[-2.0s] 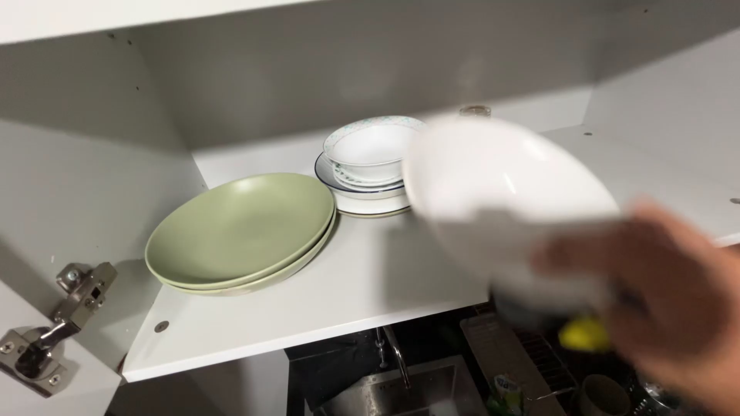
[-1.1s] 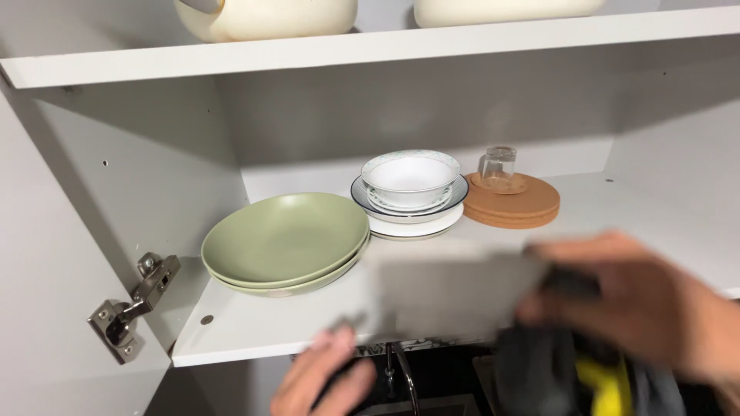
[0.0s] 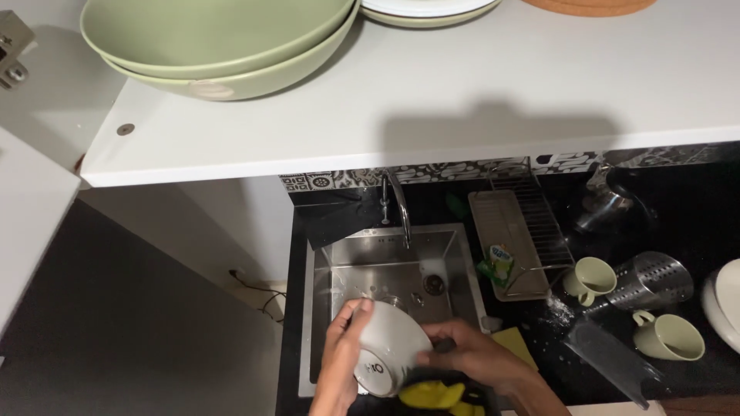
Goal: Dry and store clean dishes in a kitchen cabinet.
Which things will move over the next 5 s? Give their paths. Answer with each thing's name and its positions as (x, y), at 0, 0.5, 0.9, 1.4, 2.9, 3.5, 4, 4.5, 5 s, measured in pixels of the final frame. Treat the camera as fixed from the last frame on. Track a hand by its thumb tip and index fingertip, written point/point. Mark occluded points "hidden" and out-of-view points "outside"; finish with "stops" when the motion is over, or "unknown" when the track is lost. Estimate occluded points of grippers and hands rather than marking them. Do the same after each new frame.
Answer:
white bowl with red and green pattern: (387, 347) (390, 335) (395, 337) (405, 339) (398, 292) (398, 327) (397, 336) (404, 331) (404, 318)
gray and yellow cloth: (442, 391) (425, 392) (417, 379) (455, 371) (408, 358) (429, 382) (435, 384) (437, 383) (424, 377)
left hand: (372, 304)/(377, 307) (331, 306)/(348, 298) (376, 283)/(375, 248) (375, 311)/(385, 303) (386, 304)/(366, 287) (377, 286)/(376, 265) (354, 278)/(368, 269) (348, 283)/(358, 276) (380, 288)/(375, 293)
right hand: (420, 356)/(413, 343) (428, 355)/(418, 340) (418, 363)/(417, 347) (443, 362)/(440, 355) (429, 287)/(431, 294) (422, 319)/(428, 332) (424, 324)/(429, 336) (428, 317)/(439, 330) (419, 314)/(431, 311)

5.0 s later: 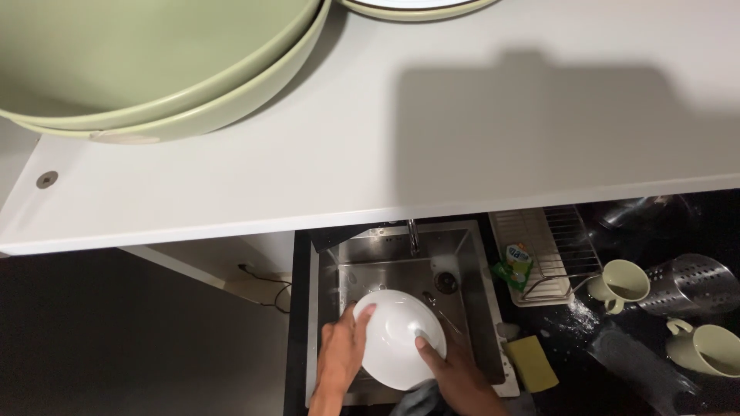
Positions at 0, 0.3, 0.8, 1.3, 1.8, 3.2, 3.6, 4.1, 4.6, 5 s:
white bowl with red and green pattern: (399, 339) (399, 338) (403, 350) (395, 359) (401, 368) (398, 365) (400, 365) (392, 368) (396, 341) (398, 340)
gray and yellow cloth: (421, 402) (418, 402) (433, 406) (433, 412) outside outside outside (449, 384) (465, 348) (467, 336)
left hand: (371, 309)/(367, 311) (319, 308)/(334, 295) (358, 300)/(367, 312) (351, 308)/(365, 316) (388, 330)/(385, 314) (382, 315)/(389, 305) (392, 340)/(381, 302) (352, 307)/(366, 300) (367, 339)/(361, 313) (405, 356)/(371, 305)
right hand: (415, 336)/(429, 325) (423, 330)/(433, 327) (425, 343)/(433, 342) (419, 351)/(430, 351) (421, 357)/(433, 353) (420, 358)/(425, 353) (416, 361)/(424, 353) (415, 362)/(423, 344) (435, 362)/(432, 323) (431, 349)/(434, 323)

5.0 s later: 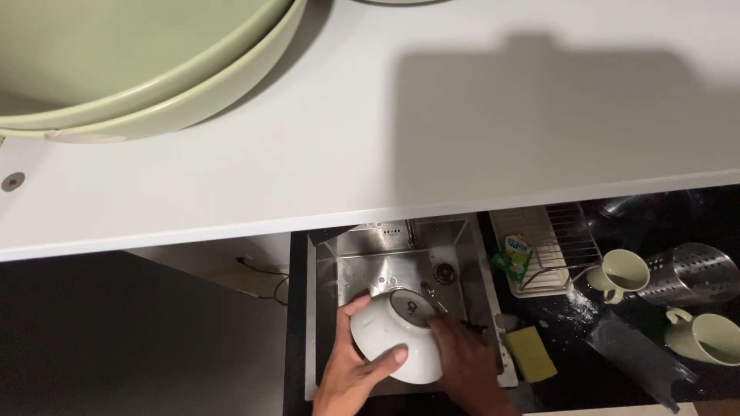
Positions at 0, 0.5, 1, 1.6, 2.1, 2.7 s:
white bowl with red and green pattern: (399, 335) (404, 366) (411, 372) (412, 375) (406, 386) (390, 371)
gray and yellow cloth: (468, 330) (454, 326) (455, 306) (466, 307) (460, 311) (445, 307)
left hand: (406, 352)/(372, 300) (348, 313)/(360, 306) outside/(386, 324) (419, 379)/(395, 327) (407, 356)/(405, 344) (393, 391)/(361, 331)
right hand: (432, 343)/(435, 318) (443, 356)/(443, 343) (443, 360)/(441, 361) (440, 354)/(438, 365) (429, 372)/(438, 365) (416, 338)/(406, 319)

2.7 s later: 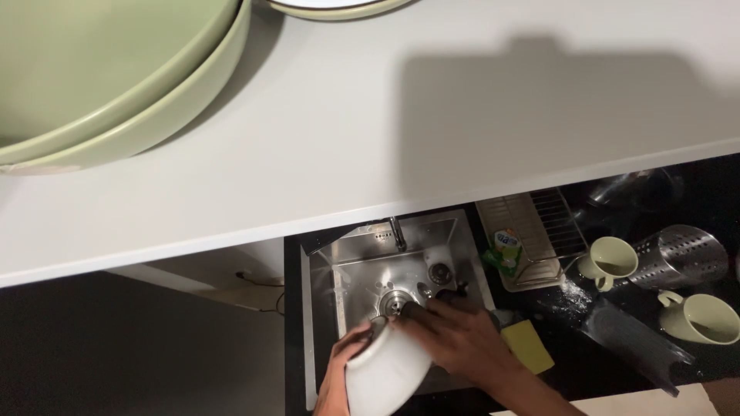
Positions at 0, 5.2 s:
white bowl with red and green pattern: (387, 370) outside

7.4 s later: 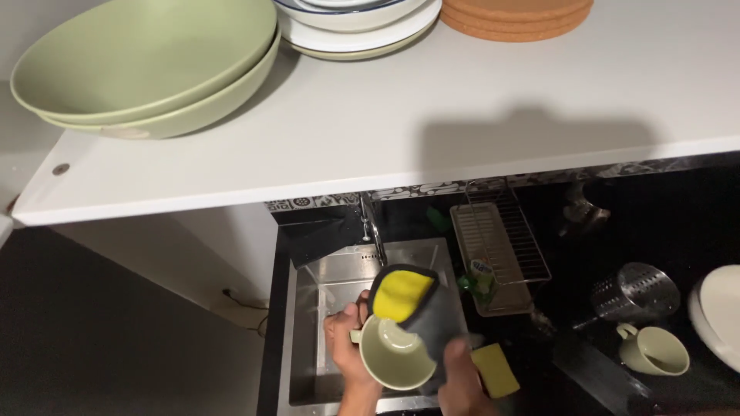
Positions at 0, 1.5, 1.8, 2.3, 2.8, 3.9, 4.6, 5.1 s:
gray and yellow cloth: (419, 306) (396, 306) (384, 348) (446, 319) (366, 291) (435, 318) (392, 324) (360, 281)
light green mug: (397, 350) (351, 329) (361, 324) (321, 303) (372, 261) (348, 312) (349, 313) (352, 341)
left hand: (344, 307)/(352, 338) (337, 294)/(326, 330) (355, 315)/(341, 336) (274, 272)/(283, 300) (344, 306)/(357, 293) (290, 282)/(320, 297) (331, 273)/(325, 314) (311, 274)/(325, 298)
right hand: (469, 343)/(455, 336) (358, 390)/(388, 368) (342, 379)/(366, 332) (432, 396)/(438, 367) (344, 328)/(341, 295) (444, 320)/(441, 326) (401, 352)/(401, 329) (404, 295)/(380, 286)

